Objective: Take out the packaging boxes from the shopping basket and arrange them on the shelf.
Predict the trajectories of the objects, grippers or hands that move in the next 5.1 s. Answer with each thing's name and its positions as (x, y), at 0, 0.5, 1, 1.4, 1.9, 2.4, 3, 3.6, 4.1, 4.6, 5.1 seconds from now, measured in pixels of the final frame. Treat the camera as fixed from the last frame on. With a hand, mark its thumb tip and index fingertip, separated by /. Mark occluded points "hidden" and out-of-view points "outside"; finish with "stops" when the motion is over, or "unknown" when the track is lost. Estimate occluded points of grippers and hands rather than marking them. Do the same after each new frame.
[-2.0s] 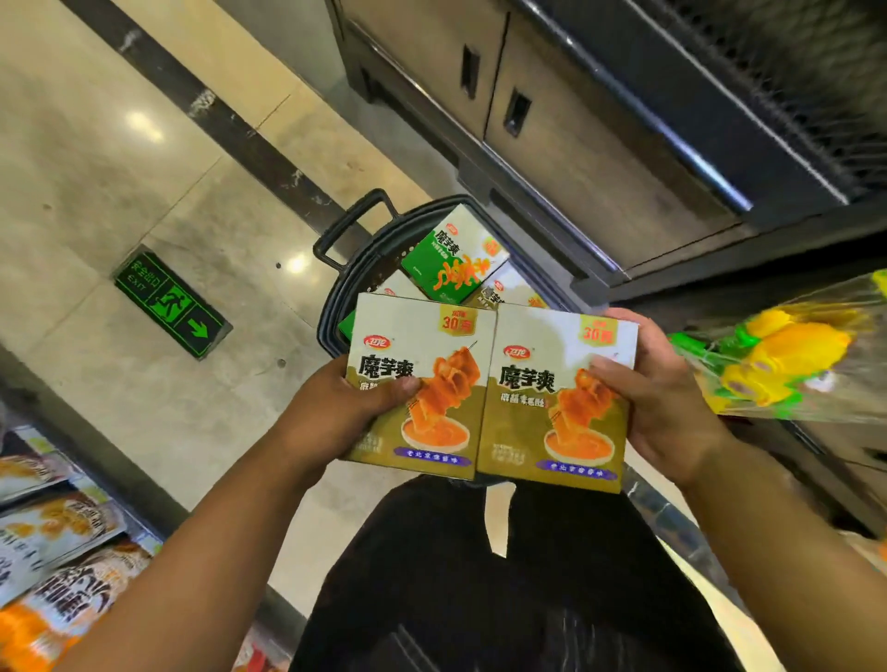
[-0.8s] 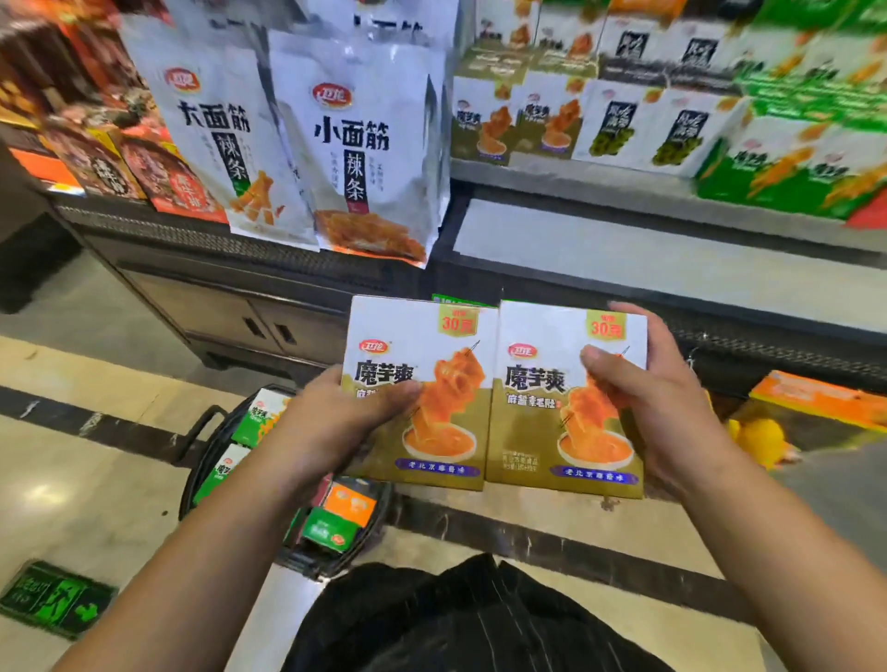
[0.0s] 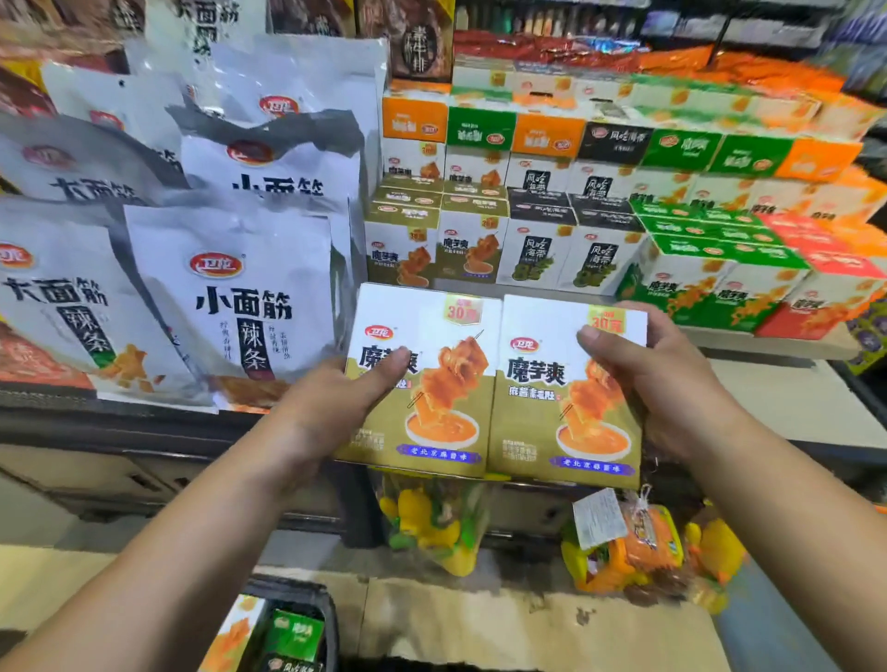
gold and white snack box: (420, 381) (402, 333) (401, 319) (409, 315) (418, 310) (432, 309) (419, 298) (403, 297) (399, 304) (404, 309) (404, 309)
gold and white snack box: (568, 391) (522, 311) (474, 254) stops
left hand: (414, 346)/(402, 374) (387, 296)/(378, 320) (388, 287)/(382, 309) (395, 280)/(380, 301) (413, 272)/(395, 300) (417, 288)/(402, 293) (413, 305)/(378, 291) (401, 323)/(366, 305) (401, 329)/(371, 305) (409, 362)/(396, 319) (428, 424)/(390, 385)
right hand: (580, 334)/(597, 311) (525, 266)/(550, 244) (480, 241)/(504, 216) (479, 240)/(496, 220) (481, 247)/(492, 226) (463, 252)/(468, 238) (434, 291)/(449, 257) (417, 299)/(429, 272) (424, 310)/(425, 285) (437, 329)/(440, 292) (464, 416)/(457, 366)

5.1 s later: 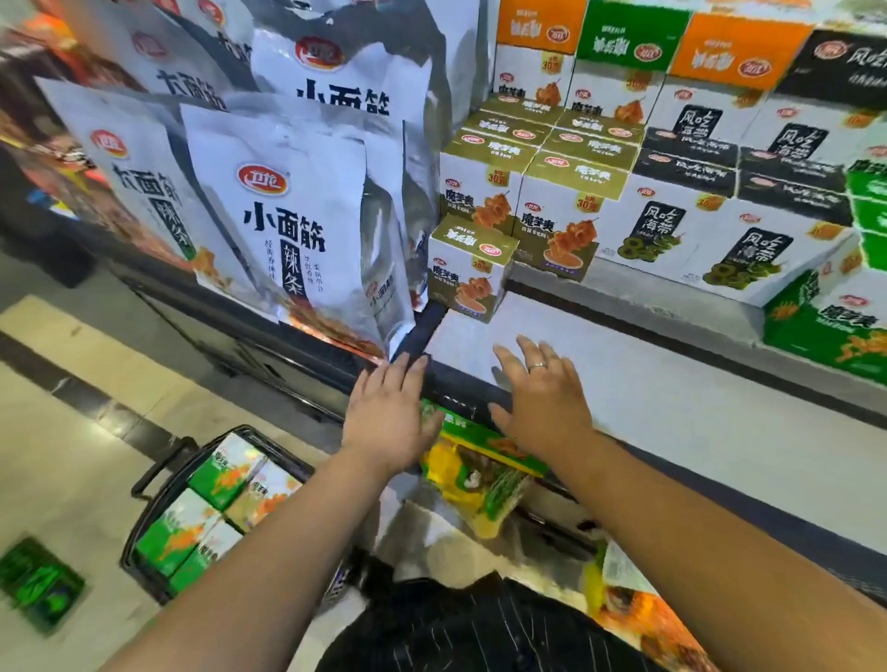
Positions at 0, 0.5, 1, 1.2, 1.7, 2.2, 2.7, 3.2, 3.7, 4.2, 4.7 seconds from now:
green and white snack box: (211, 554) (211, 554) (211, 554) (211, 554) (211, 554) (213, 563) (212, 574) (180, 622) (156, 632) (154, 632) (145, 623)
left hand: (441, 408)/(416, 352) (296, 543)/(243, 497) (137, 601)/(92, 559) (104, 599)/(72, 553) (165, 583)/(142, 555) (194, 587)/(171, 576) (186, 591)/(171, 590) (164, 620)/(160, 630) (150, 641)/(132, 640) (148, 639)/(129, 640) (140, 621)/(124, 632)
right hand: (487, 410)/(499, 351) (357, 510)/(350, 440) (221, 559)/(228, 491) (190, 566)/(212, 503) (224, 584)/(250, 536) (226, 571)/(259, 553) (229, 571)/(255, 550) (216, 599)/(233, 581) (239, 634)/(264, 588) (243, 627)/(266, 586) (239, 627)/(261, 580)

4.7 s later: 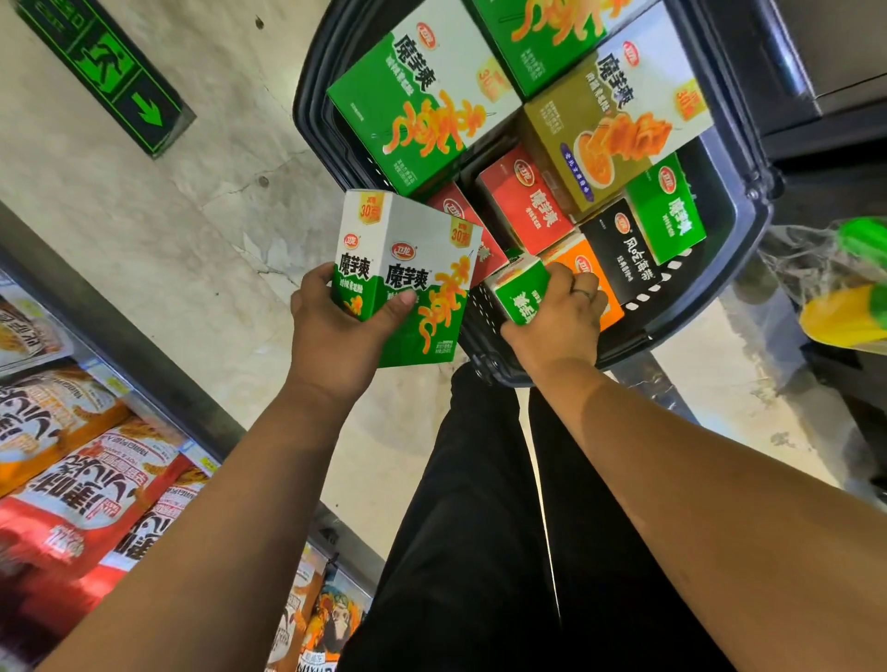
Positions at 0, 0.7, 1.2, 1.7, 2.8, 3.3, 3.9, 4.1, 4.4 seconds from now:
green and white snack box: (409, 280) (428, 228) hidden hidden hidden hidden hidden hidden hidden
green and white snack box: (524, 294) (786, 420) hidden hidden hidden hidden hidden hidden hidden
left hand: (415, 285)/(349, 262) (401, 251)/(317, 182) unknown
right hand: (508, 322)/(552, 267) outside unknown

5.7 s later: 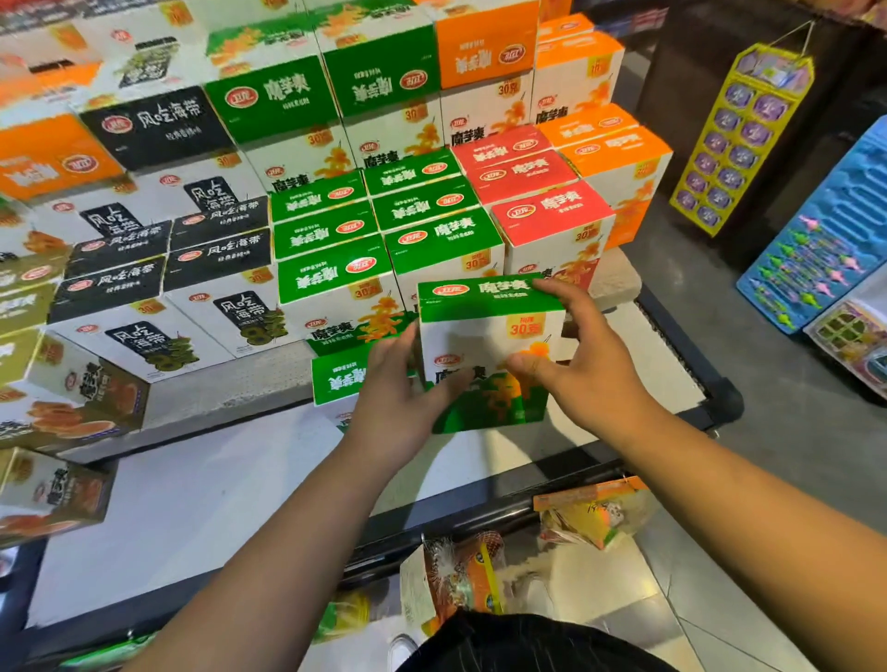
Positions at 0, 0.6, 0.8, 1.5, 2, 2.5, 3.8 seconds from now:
green and white snack box: (488, 353) (478, 356) (472, 361) (467, 362) (468, 377) (468, 377) hidden
left hand: (468, 363)/(439, 317) (443, 371)/(422, 343) (434, 381)/(419, 352) (433, 403)/(416, 363) (400, 444)/(353, 383) outside outside
right hand: (511, 354)/(536, 281) (505, 367)/(508, 316) (503, 367)/(501, 325) (493, 373)/(499, 325) (457, 403)/(455, 326) outside outside

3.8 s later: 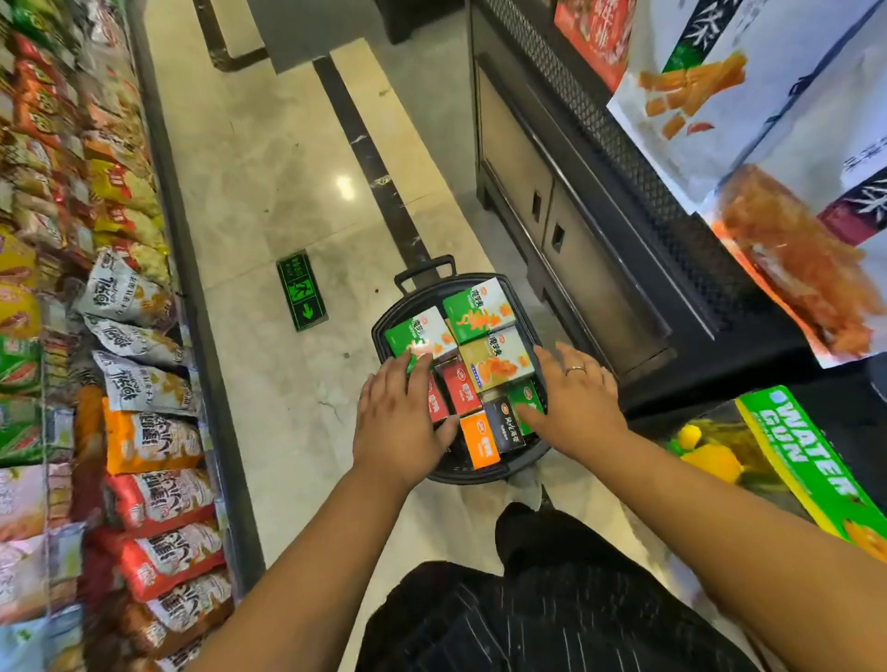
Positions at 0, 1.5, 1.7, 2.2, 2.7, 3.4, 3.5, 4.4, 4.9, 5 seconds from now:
gold and white snack box: (496, 359) (500, 357) (498, 357) (466, 383) (431, 392) (427, 393) (428, 388) (439, 345) (619, 518) (686, 588)
orange and white snack box: (480, 439) (480, 439) (480, 439) (478, 435) (477, 430) (477, 428) (480, 423) (536, 433) outside outside
left hand: (457, 403)/(422, 343) (461, 370)/(469, 355) (461, 367)/(471, 351) (467, 360)/(466, 366) (429, 371)/(429, 369) (426, 374)/(422, 369) (426, 369)/(422, 364) (437, 295)/(449, 306) (634, 426)/(643, 452) (725, 500)/(725, 525)
right hand: (515, 391)/(542, 332) (505, 361)/(521, 375) (508, 363)/(527, 373) (485, 387)/(493, 383) (463, 445)/(500, 428) (468, 442)/(497, 424) (471, 437)/(502, 418) (603, 402)/(635, 379) outside outside

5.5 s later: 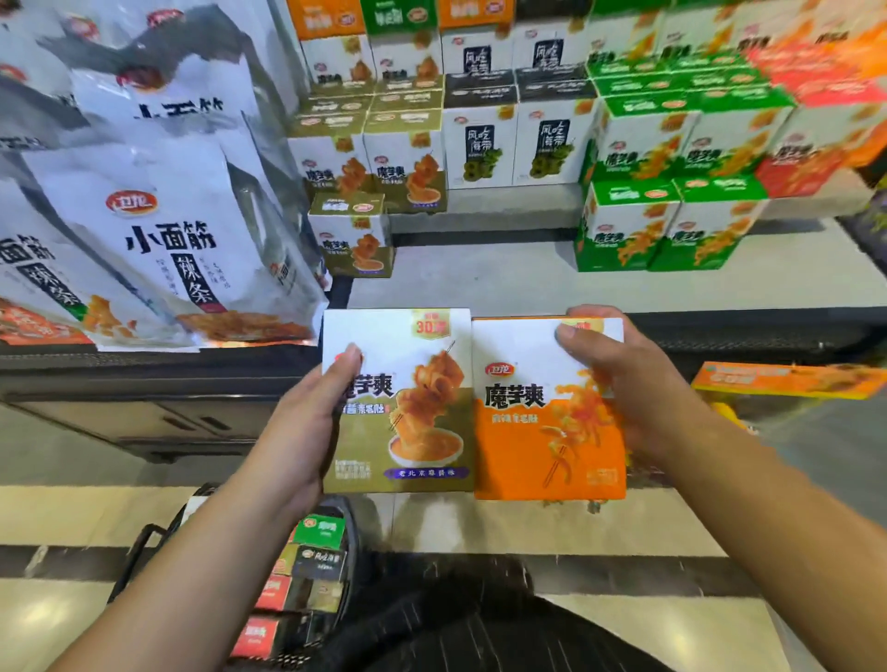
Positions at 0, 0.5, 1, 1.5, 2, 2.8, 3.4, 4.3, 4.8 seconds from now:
gold and white snack box: (398, 400) (446, 299) (461, 233) (450, 237) (441, 242) (438, 227) (425, 228) (416, 222) (416, 223)
orange and white snack box: (549, 409) (567, 313) (557, 263) (554, 254) (538, 265) (529, 276) (522, 274) (513, 270) (523, 266)
left hand: (360, 352)/(387, 358) (422, 248)/(438, 266) (439, 206)/(449, 206) (440, 206)/(428, 214) (431, 249)/(410, 217) (430, 243)/(406, 205) (404, 230)/(410, 204) (408, 232)/(417, 194) (430, 221)/(428, 183)
right hand: (558, 328)/(560, 312) (581, 249)/(590, 237) (573, 212)/(585, 207) (558, 205)/(571, 212) (545, 217)/(556, 225) (534, 233)/(545, 230) (528, 231)/(535, 235) (525, 226)/(536, 232) (537, 221)/(556, 227)

